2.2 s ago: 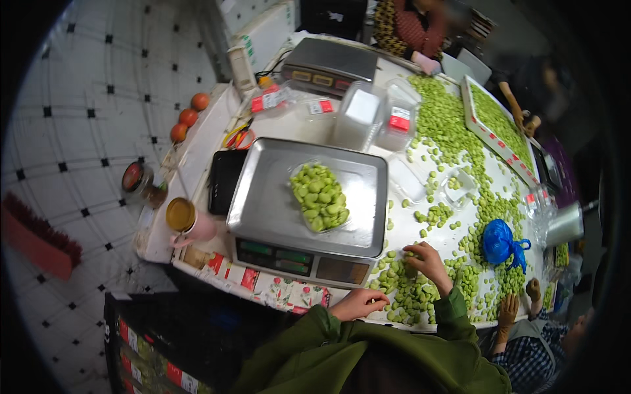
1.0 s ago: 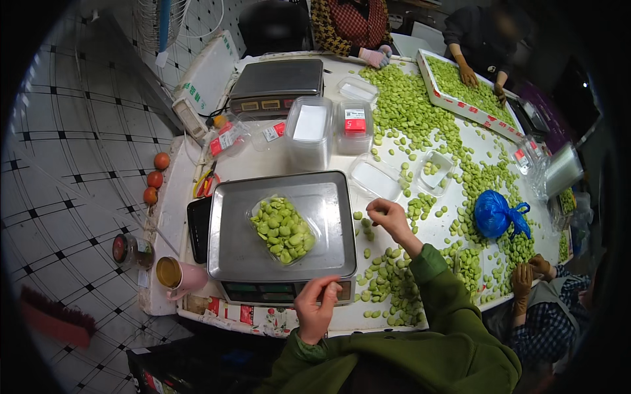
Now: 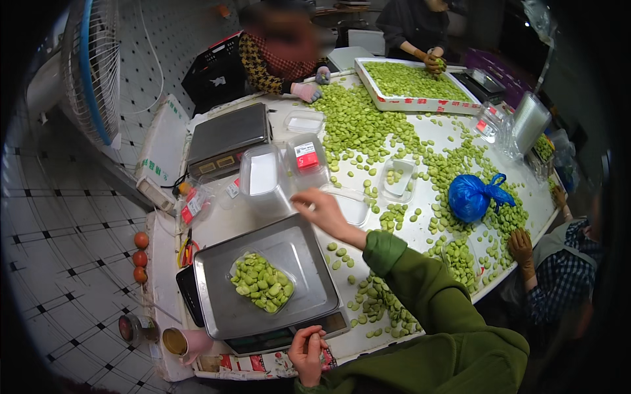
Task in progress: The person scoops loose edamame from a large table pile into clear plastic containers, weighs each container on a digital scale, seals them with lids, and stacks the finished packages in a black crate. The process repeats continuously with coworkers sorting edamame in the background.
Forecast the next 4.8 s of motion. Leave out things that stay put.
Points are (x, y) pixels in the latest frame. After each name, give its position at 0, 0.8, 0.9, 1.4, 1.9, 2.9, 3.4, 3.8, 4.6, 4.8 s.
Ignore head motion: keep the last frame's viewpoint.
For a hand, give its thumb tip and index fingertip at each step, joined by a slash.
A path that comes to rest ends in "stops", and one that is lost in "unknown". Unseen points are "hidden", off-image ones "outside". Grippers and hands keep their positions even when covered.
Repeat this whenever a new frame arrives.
clear plastic container of green beans: (262, 282) (262, 282) (262, 282) (262, 282) (262, 282) (295, 333) (302, 374) (276, 386) outside outside
clear lid with red and white label: (306, 155) (314, 154) (316, 153) (287, 218) (259, 279) (293, 331) (304, 369) (291, 379) outside outside
left hand: (314, 334)/(317, 327) (339, 339)/(342, 331) (339, 338)/(342, 330) (262, 293)/(246, 284) (228, 275)/(222, 265) (278, 353)/(272, 359) (278, 385)/(267, 378) outside unknown
right hand: (295, 206)/(295, 201) (334, 167)/(334, 163) (337, 163)/(336, 159) (320, 244)/(317, 240) (305, 290)/(290, 285) (313, 286)/(306, 283) (324, 342)/(305, 312) (310, 333)/(289, 309) (301, 364)/(299, 363) (307, 370)/(302, 368)

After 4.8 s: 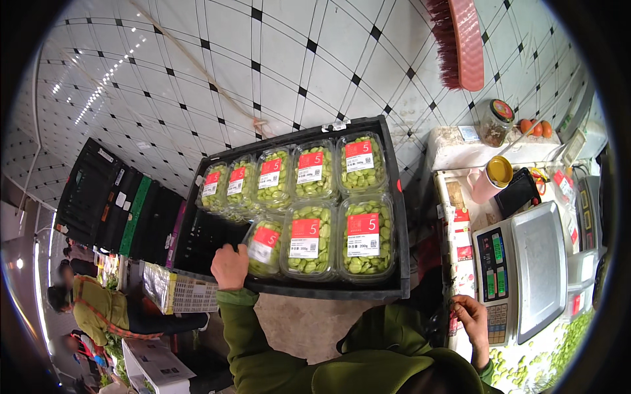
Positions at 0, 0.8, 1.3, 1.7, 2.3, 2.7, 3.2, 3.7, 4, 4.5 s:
clear plastic container with white pad: (586, 267) (586, 267) (586, 267) (586, 267) (586, 267) (586, 267) (587, 269) (588, 268) (591, 267) (563, 271)
left hand: (238, 244)/(232, 242) (304, 207)/(311, 198) (519, 188)/(516, 176) (504, 186)/(501, 174) (504, 191)/(501, 179) (511, 194)/(507, 185) (509, 206)/(502, 188) (504, 207)/(507, 183) (505, 206)/(504, 184) (507, 203)/(504, 185)
right hand: (455, 306)/(453, 299) (448, 320)/(446, 310) (471, 359)/(471, 351) (505, 359)/(505, 352) (572, 301)/(580, 293) (577, 281)/(580, 278) (576, 280)/(578, 280) (577, 281)/(579, 280) (581, 283)/(584, 283) (553, 308)/(559, 303)

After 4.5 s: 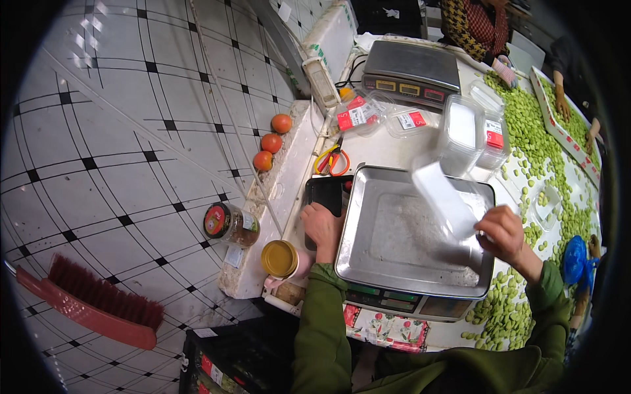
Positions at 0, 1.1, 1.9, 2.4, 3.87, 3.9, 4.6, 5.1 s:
clear plastic container with white pad: (444, 200) (447, 247) stops
clear plastic scooping container: hidden hidden (546, 310) (540, 307) (527, 289) (528, 288) (513, 277) (513, 277)
left hand: (338, 208)/(316, 208) (395, 278)/(398, 267) (472, 323)/(475, 320) (472, 334)/(478, 324) (507, 326)/(516, 318) (509, 322)/(516, 314) (493, 316)/(500, 309) (376, 319)/(377, 315)
right hand: (478, 228)/(478, 222) (506, 252)/(500, 243) (538, 322)/(550, 313) (539, 323)/(541, 319) (496, 297)/(497, 289) (494, 301)/(495, 292) (480, 326)/(481, 316) (499, 213)/(500, 204)

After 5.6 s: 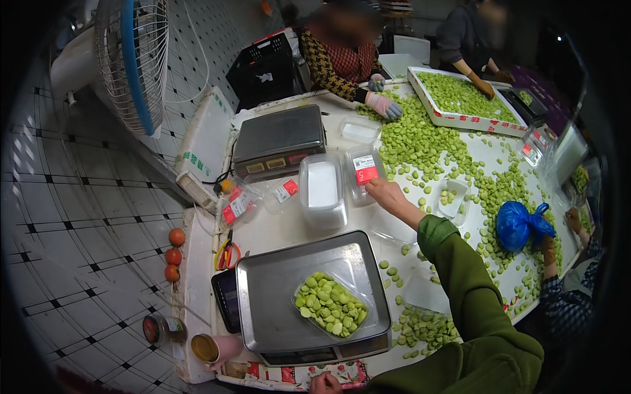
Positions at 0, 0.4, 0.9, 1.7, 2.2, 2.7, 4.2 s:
clear plastic container with white pad: (330, 304) (330, 304) (330, 304) (330, 307) (359, 344) (366, 391) outside
clear lid with red and white label: (365, 169) (365, 164) (327, 312) (324, 300) (360, 341) (369, 388) outside
left hand: (327, 372)/(326, 371) (327, 373)/(329, 373) (284, 344)/(279, 333) (286, 280)/(283, 274) (315, 352)/(309, 352) (334, 387)/(328, 377) outside
right hand: (370, 192)/(370, 189) (379, 198)/(379, 194) (356, 334)/(351, 331) (355, 301)/(353, 280) (387, 304)/(376, 295) (389, 342)/(379, 329) (340, 392)/(334, 393)

